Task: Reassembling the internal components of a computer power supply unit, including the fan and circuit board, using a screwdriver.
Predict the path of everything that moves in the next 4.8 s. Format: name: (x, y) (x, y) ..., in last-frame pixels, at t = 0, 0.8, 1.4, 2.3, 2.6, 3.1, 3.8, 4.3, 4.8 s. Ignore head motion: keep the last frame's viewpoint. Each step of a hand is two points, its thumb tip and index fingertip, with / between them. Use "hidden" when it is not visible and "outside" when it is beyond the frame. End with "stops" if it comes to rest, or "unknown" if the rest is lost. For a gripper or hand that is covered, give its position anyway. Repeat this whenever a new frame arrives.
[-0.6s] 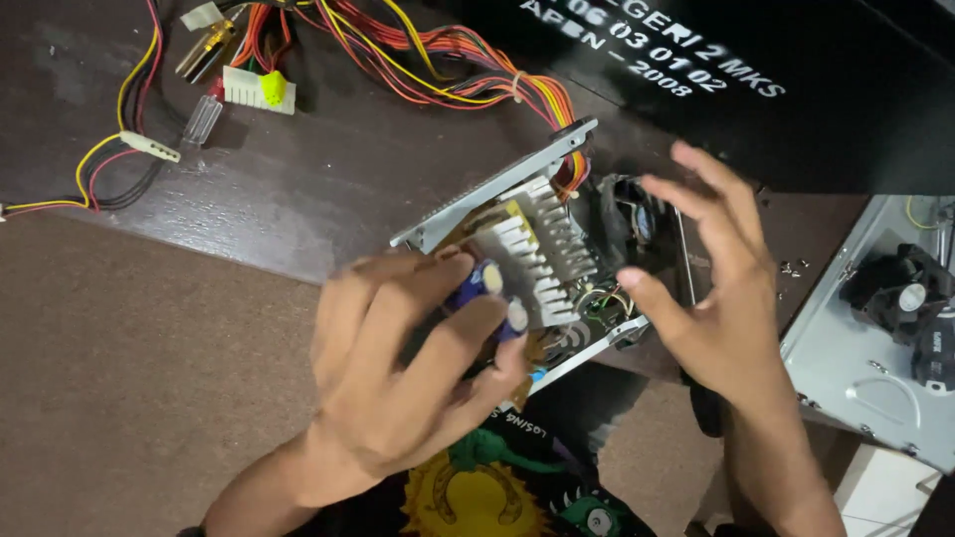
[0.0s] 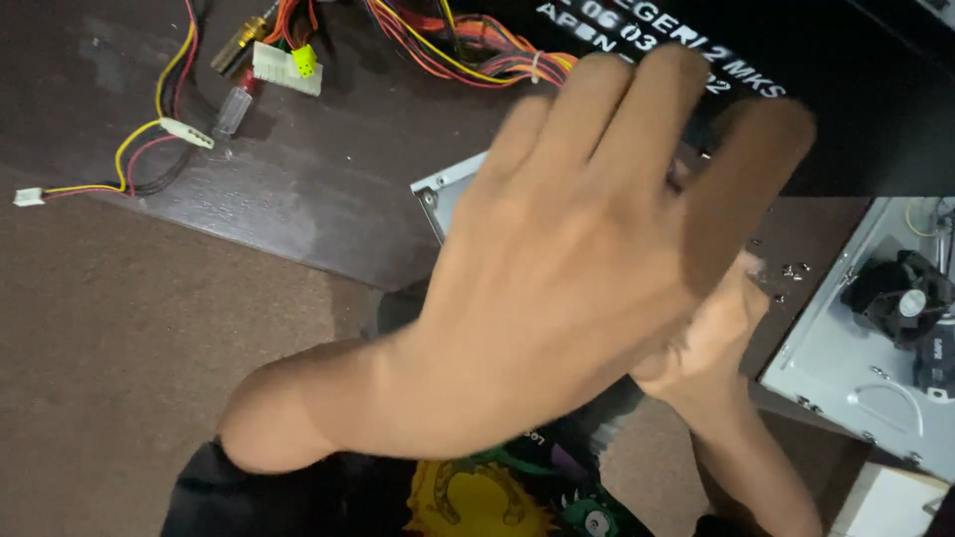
power supply circuit board: (604, 217) (691, 168) (709, 150) (707, 142) (694, 153) (608, 233) (538, 247) (530, 243) (522, 249)
left hand: (738, 252)/(738, 151) (568, 171)/(560, 138) (608, 155)/(575, 127) (635, 121)/(610, 89) (623, 133)/(603, 101) (511, 187)/(535, 128) (472, 326)/(491, 259) (474, 321)/(493, 262) (434, 320)/(416, 252)
right hand: (622, 313)/(668, 259) (758, 217)/(767, 126) (791, 185)/(794, 97) (785, 183)/(783, 102) (745, 206)/(768, 116) (616, 284)/(672, 241) (569, 292)/(538, 272) (530, 286)/(572, 228) (512, 275)/(547, 229)

